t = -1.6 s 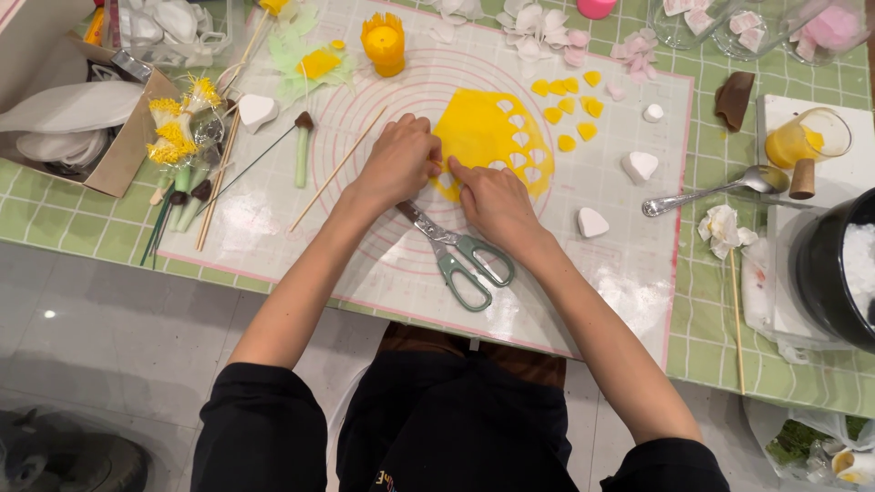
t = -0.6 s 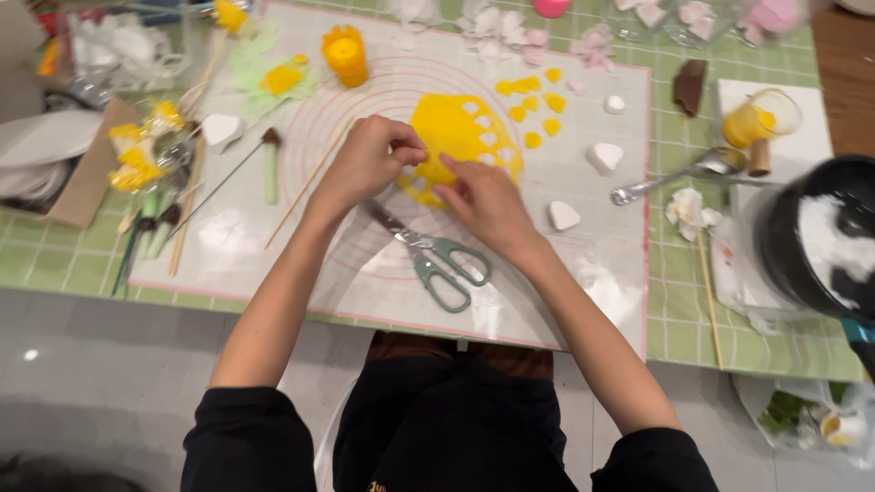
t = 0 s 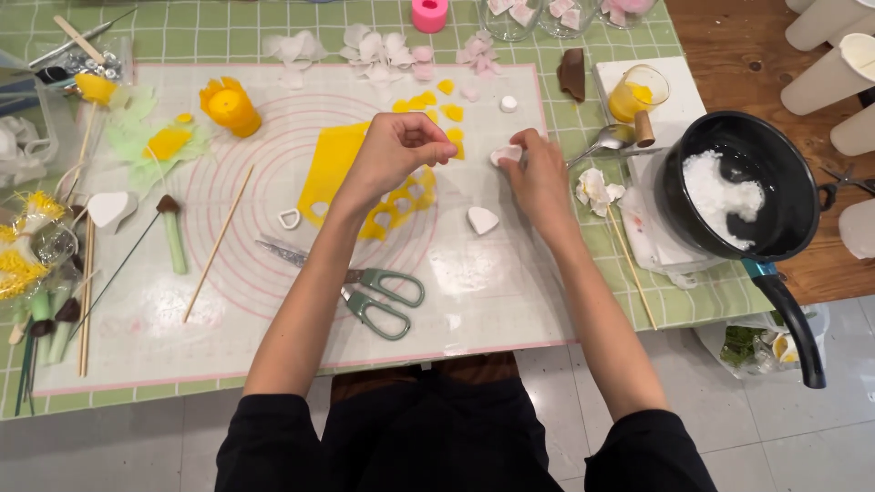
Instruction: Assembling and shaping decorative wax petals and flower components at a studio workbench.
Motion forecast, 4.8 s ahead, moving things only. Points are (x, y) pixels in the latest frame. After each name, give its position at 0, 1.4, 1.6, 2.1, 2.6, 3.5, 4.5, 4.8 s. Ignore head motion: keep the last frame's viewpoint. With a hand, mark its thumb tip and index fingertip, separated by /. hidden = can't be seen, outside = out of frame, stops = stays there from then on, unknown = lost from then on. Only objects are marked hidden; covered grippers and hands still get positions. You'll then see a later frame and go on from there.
small yellow wax petal: hidden (444, 164) (450, 165) (497, 134) hidden hidden hidden hidden
white petal mold, concave half: (506, 156) (445, 157) (448, 156) (496, 131) (461, 156) (450, 165) stops
white petal mold, convex half: (481, 219) (481, 219) (481, 219) (480, 216) (455, 150) (449, 159) stops
left hand: (449, 150)/(445, 148) (439, 158)/(431, 156) (446, 152)/(430, 144) (484, 230)/(483, 200) (460, 165)/(455, 132) (458, 163)/(456, 149) (451, 158)/(450, 152) (450, 160)/(444, 160)
right hand: (501, 159)/(513, 142) (460, 154)/(440, 146) (466, 151)/(447, 142) (519, 131)/(499, 129) (474, 154)/(455, 140) (459, 164)/(450, 152) (455, 166)/(458, 155) (457, 164)/(455, 158)

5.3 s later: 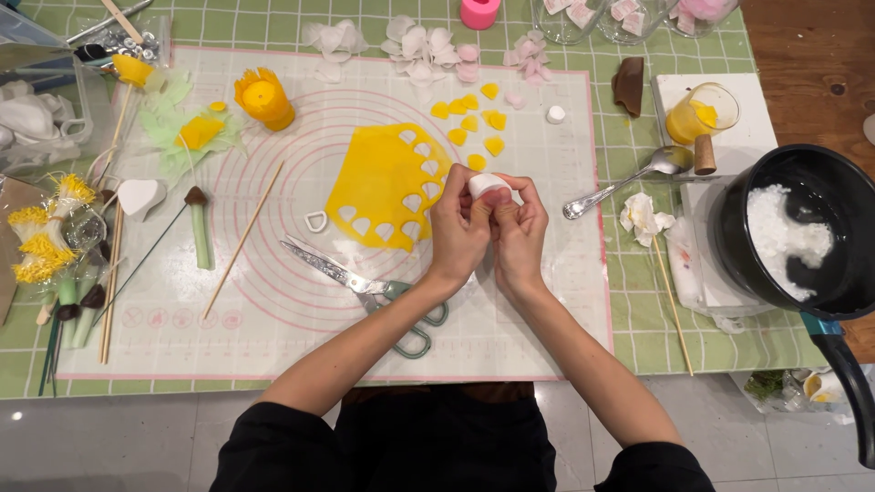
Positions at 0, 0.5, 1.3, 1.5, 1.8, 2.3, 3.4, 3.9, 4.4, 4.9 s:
small yellow wax petal: hidden hidden hidden hidden hidden (555, 164) (481, 165) (479, 178) (485, 182) (487, 186)
white petal mold, concave half: (489, 191) (486, 192) (491, 191) (497, 176) (511, 179) (554, 161) (525, 181) (524, 202) hidden hidden
white petal mold, convex half: (488, 183) (485, 185) (491, 183) (495, 169) (506, 175) (496, 185) (502, 238) stops
left hand: (499, 189)/(485, 189) (493, 188)/(482, 191) (496, 188)/(488, 185) (501, 176)/(483, 141) (497, 200)/(505, 153) (499, 212)/(492, 177) (474, 171)/(473, 169) (471, 182)/(480, 167) (476, 184)/(482, 180) (480, 187)/(484, 185)
right hand: (501, 189)/(492, 182) (499, 189)/(492, 182) (504, 189)/(497, 179) (510, 180)/(503, 159) (529, 175)/(512, 158) (585, 160)/(548, 137) (542, 171)/(516, 169) (529, 180)/(527, 195) (492, 202)/(492, 186) (491, 200)/(492, 193)

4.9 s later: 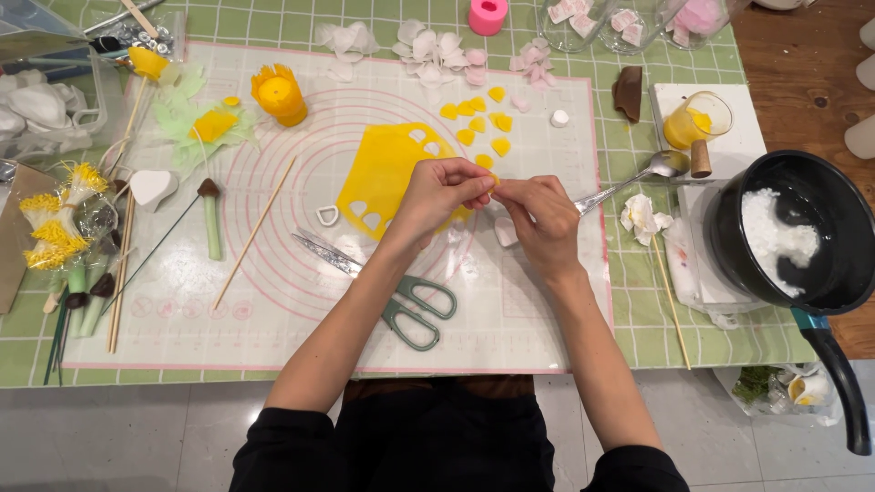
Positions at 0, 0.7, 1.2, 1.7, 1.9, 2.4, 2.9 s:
small yellow wax petal: (495, 180) (494, 179) (495, 179) (494, 186) (485, 183) (410, 101) hidden
left hand: (487, 181)/(491, 180) (489, 183)/(491, 183) (490, 182)/(491, 184) (488, 189)/(490, 190) (477, 183)/(479, 183) (410, 105)/(400, 98) (418, 75)/(421, 69)
right hand: (499, 193)/(501, 186) (501, 190)/(505, 181) (503, 188)/(509, 179) (503, 196)/(507, 186) (495, 195)/(498, 183) (533, 168)/(531, 159) (567, 164)/(564, 154)

